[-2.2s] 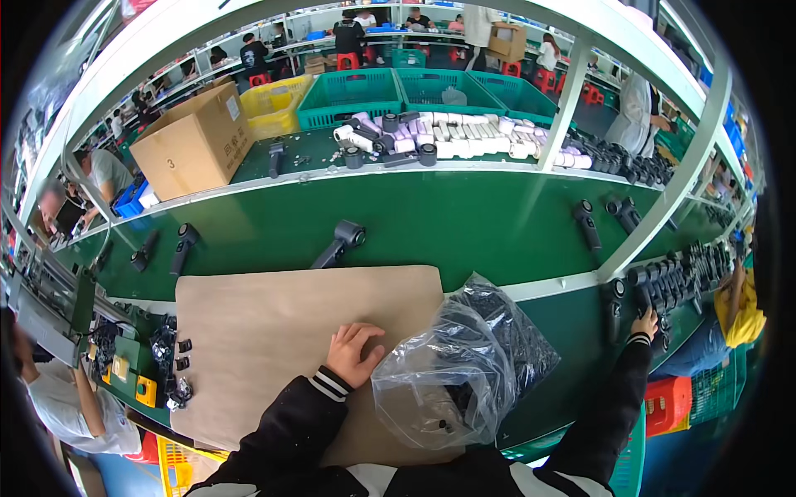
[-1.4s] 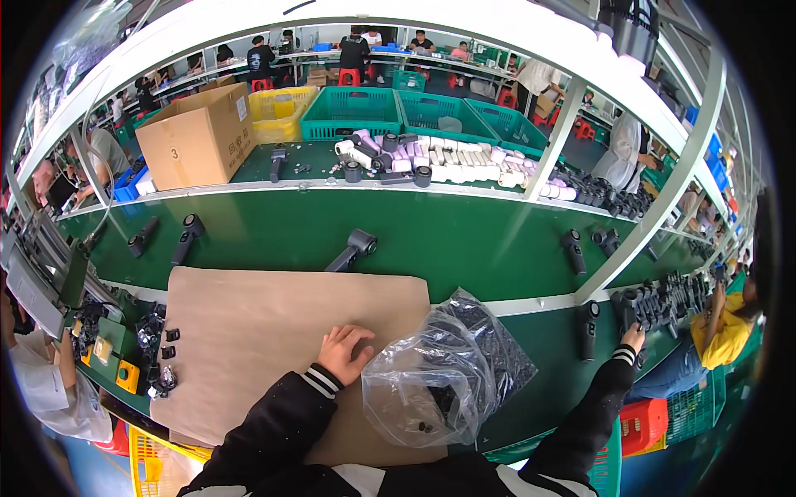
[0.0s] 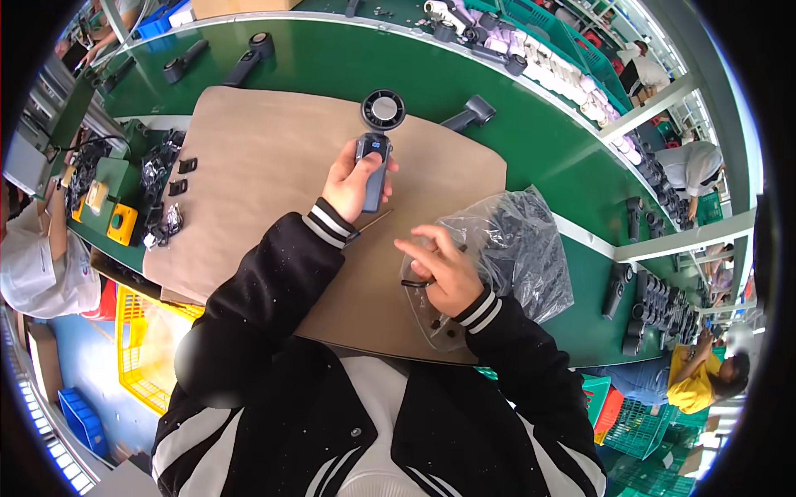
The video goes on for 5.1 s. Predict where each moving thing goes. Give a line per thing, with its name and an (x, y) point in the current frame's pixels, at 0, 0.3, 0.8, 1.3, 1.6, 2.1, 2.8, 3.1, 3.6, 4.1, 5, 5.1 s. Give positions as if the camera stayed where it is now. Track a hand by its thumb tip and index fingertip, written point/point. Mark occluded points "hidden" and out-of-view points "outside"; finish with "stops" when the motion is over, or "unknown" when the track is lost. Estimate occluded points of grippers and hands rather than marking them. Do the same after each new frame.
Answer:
dark gray handheld fan: (377, 149) (381, 155) (377, 151) (359, 161) (359, 165) (364, 165) (368, 159) (367, 162) (370, 160) (367, 167) stops
black L-shaped metal tool: (425, 283) (429, 279) (431, 275) (410, 158) (393, 147) (368, 131) (381, 116) (373, 124) hidden hidden (396, 134) (451, 124)
left hand: (372, 160)/(379, 146) (376, 162)/(383, 148) (373, 159)/(379, 145) (353, 176)/(346, 149) (357, 186)/(351, 155) (358, 187)/(351, 158) (358, 187)/(352, 157) (358, 185)/(352, 154) (358, 184)/(354, 154) (357, 185)/(353, 154) (359, 182)/(350, 155) (352, 178)/(341, 154)
right hand: (425, 274)/(400, 250) (426, 265)/(410, 240) (428, 263)/(410, 237) (444, 85)/(427, 133) (394, 70)/(382, 120) (368, 80)/(366, 133) (392, 59)/(376, 117) (398, 55)/(385, 116) (407, 63)/(383, 116) (382, 87)/(372, 135) (421, 76)/(396, 126) (503, 61)/(464, 114)

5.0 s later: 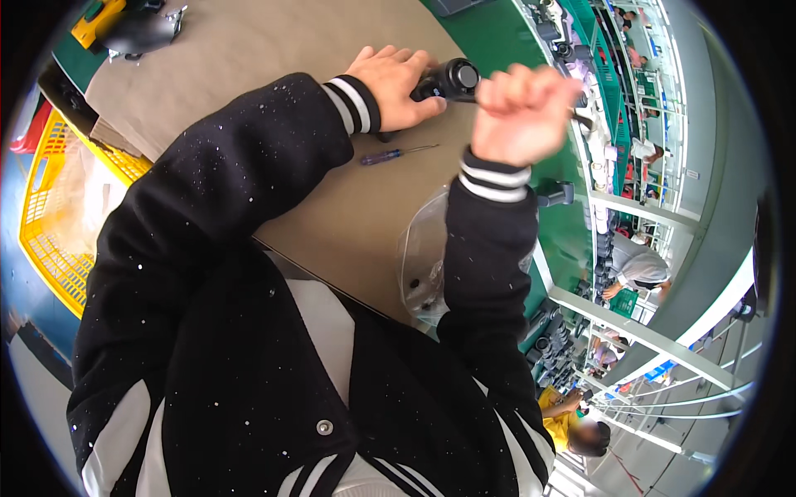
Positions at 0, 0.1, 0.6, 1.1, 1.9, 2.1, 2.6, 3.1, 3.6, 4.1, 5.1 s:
dark gray handheld fan: (430, 87) (425, 86) (412, 67) (445, 66) (452, 74) (454, 76) (450, 72) (451, 72) (442, 67) (469, 91) (540, 307)
black L-shaped metal tool: (529, 106) (584, 146) (530, 304) (525, 308) (522, 302) (523, 302) (525, 303) (496, 250) (514, 243) (511, 253) (511, 253)
left hand: (418, 102)/(423, 70) (411, 93)/(413, 62) (401, 75)/(410, 55) (431, 71)/(444, 48) (437, 81)/(449, 54) (440, 82)/(451, 55) (436, 80)/(447, 54) (437, 81)/(448, 54) (424, 77)/(439, 52) (452, 95)/(463, 75) (434, 157)/(456, 145)
right hand: (591, 91)/(538, 102) (656, 154)/(603, 152) (564, 301)/(534, 306) (552, 304)/(528, 311) (550, 299)/(528, 304) (550, 299)/(529, 303) (552, 300)/(532, 304) (481, 250)/(492, 243) (497, 240)/(514, 232) (465, 168)/(499, 159) (528, 312)/(537, 320)

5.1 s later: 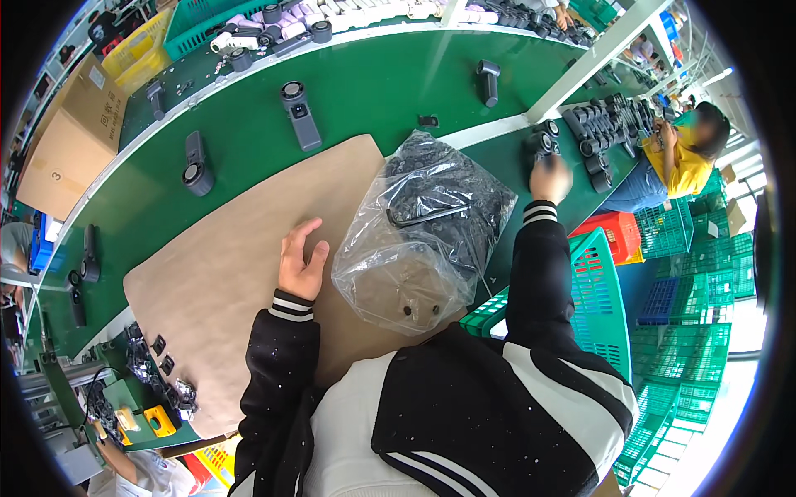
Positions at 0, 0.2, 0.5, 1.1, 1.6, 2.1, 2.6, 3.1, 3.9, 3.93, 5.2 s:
dark gray handheld fan: (197, 164) (197, 164) (197, 164) (197, 164) (214, 156) (210, 294) (211, 281) (237, 290) (264, 281) stops
clear plastic bag of black parts: (422, 232) (422, 232) (422, 232) (422, 232) (422, 232) (412, 234) (425, 220) (434, 211) (430, 220) (427, 222) (428, 208)
small black plastic cover: (428, 121) (428, 121) (441, 121) (442, 122) (350, 289) (376, 322) (376, 322) (376, 322) (376, 322) (376, 322) hidden
small black plastic cover: (158, 344) (158, 344) (158, 344) (158, 344) (158, 344) (158, 344) (158, 344) (158, 344) (157, 334) (157, 334) (229, 311)
left hand: (323, 248)/(319, 225) (324, 247)/(319, 224) (322, 251)/(319, 227) (266, 192)/(237, 166) (231, 178)/(207, 164) (173, 304)/(183, 272) (194, 275)/(194, 248) (247, 298)/(230, 286) (162, 337)/(154, 323) (161, 337)/(154, 322) (237, 311)/(234, 305)
right hand: (543, 165)/(557, 158) (470, 142)/(471, 123) (444, 128)/(444, 118) (443, 126)/(444, 107) (364, 275)/(347, 266) (396, 290)/(386, 288) (403, 266)/(399, 243) (416, 245)/(418, 238) (419, 237)/(419, 234) (418, 237)/(417, 234) (260, 299)/(256, 294)

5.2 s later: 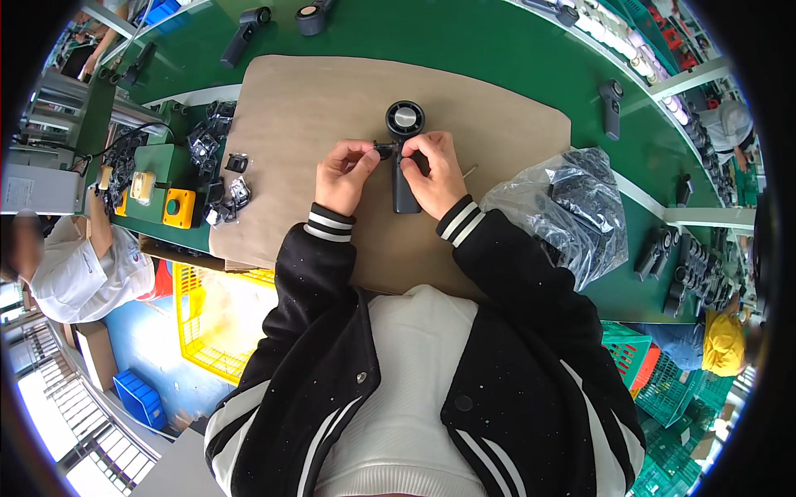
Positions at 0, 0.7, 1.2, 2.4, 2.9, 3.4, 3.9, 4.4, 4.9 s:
dark gray handheld fan: (405, 157) (405, 156) (398, 155) (458, 114) (462, 139) (469, 156) (460, 155) (440, 136) (576, 69)
small black plastic cover: (383, 150) (404, 150) hidden hidden hidden hidden hidden hidden hidden
left hand: (374, 159)/(375, 152) (393, 155)/(387, 150) (390, 158)/(386, 145) (447, 135)/(434, 126) (455, 126)/(454, 121) (474, 154)/(473, 126) (462, 135)/(469, 116) (421, 102)/(444, 104) (433, 112)/(443, 110)
right hand: (405, 166)/(406, 160) (415, 150)/(420, 150) (408, 156)/(412, 149) (462, 122)/(448, 112) (475, 128)/(460, 113) (465, 151)/(455, 143) (464, 143)/(453, 132) (433, 171)/(422, 181) (524, 81)/(535, 84)

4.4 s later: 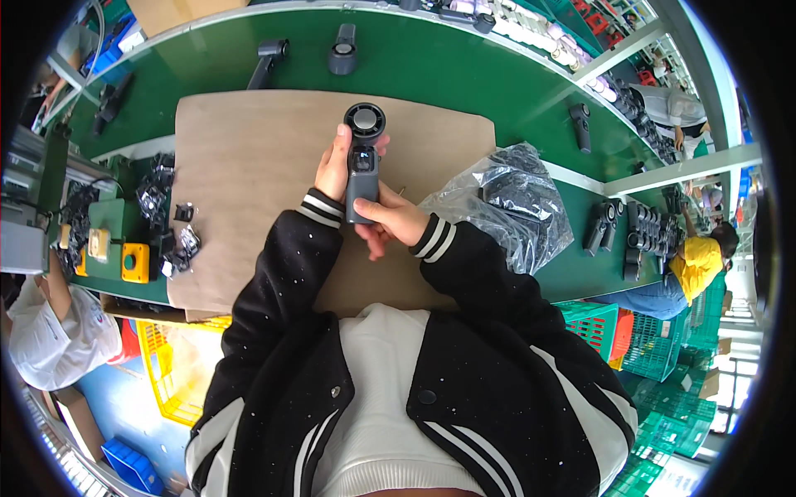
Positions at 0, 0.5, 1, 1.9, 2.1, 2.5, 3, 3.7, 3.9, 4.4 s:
dark gray handheld fan: (363, 163) (489, 73) stops
dark gray handheld fan: (342, 50) (342, 50) (385, 38) (384, 91) (394, 155) (336, 181) stops
small black plastic cover: (184, 212) (184, 212) (184, 212) (184, 212) (184, 212) (184, 212) (190, 215) (262, 186) (315, 191) (322, 187)
left hand: (344, 133)/(368, 130) (357, 141)/(368, 137) (370, 158)/(376, 145) (335, 137)/(310, 111) (343, 152)/(321, 124) (320, 183)/(302, 170) (200, 217)/(186, 203) (263, 194)/(262, 178) (311, 203)/(313, 190) (322, 196)/(317, 190)
right hand: (363, 197)/(355, 207) (442, 94)/(454, 95) (367, 69)/(364, 42) (330, 107)/(335, 71) (382, 145)/(383, 113) (467, 236)/(471, 241) (480, 239)/(486, 234) (476, 250)/(483, 248) (465, 248)/(473, 246) (461, 201)/(455, 202)

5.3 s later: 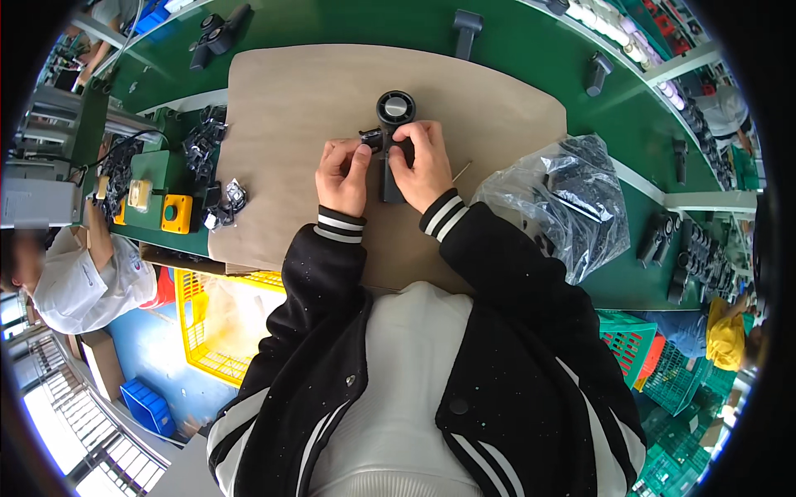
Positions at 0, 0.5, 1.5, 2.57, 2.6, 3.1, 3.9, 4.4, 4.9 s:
dark gray handheld fan: (394, 145) (394, 145) (394, 145) (382, 130) (381, 129) (415, 117) (461, 102) (490, 43) (490, 43)
dark gray handheld fan: (229, 29) (229, 29) (229, 29) (229, 29) (229, 29) (229, 29) (229, 29) (229, 29) (332, 8)
small black plastic cover: (371, 139) (394, 133) (394, 132) (390, 131) (390, 130) (438, 127) hidden hidden hidden
left hand: (366, 149)/(365, 145) (377, 140)/(376, 131) (382, 141)/(380, 142) (377, 150)/(373, 126) (375, 152)/(370, 128) (412, 144)/(411, 121) (463, 108)/(462, 95) (430, 109)/(429, 101) (361, 24)/(337, 2)
right hand: (401, 146)/(399, 140) (402, 144)/(409, 149) (406, 143)/(414, 149) (396, 145)/(394, 120) (396, 146)/(394, 120) (438, 140)/(436, 109) (485, 127)/(470, 122) (483, 86)/(499, 81) (525, 229)/(524, 225)

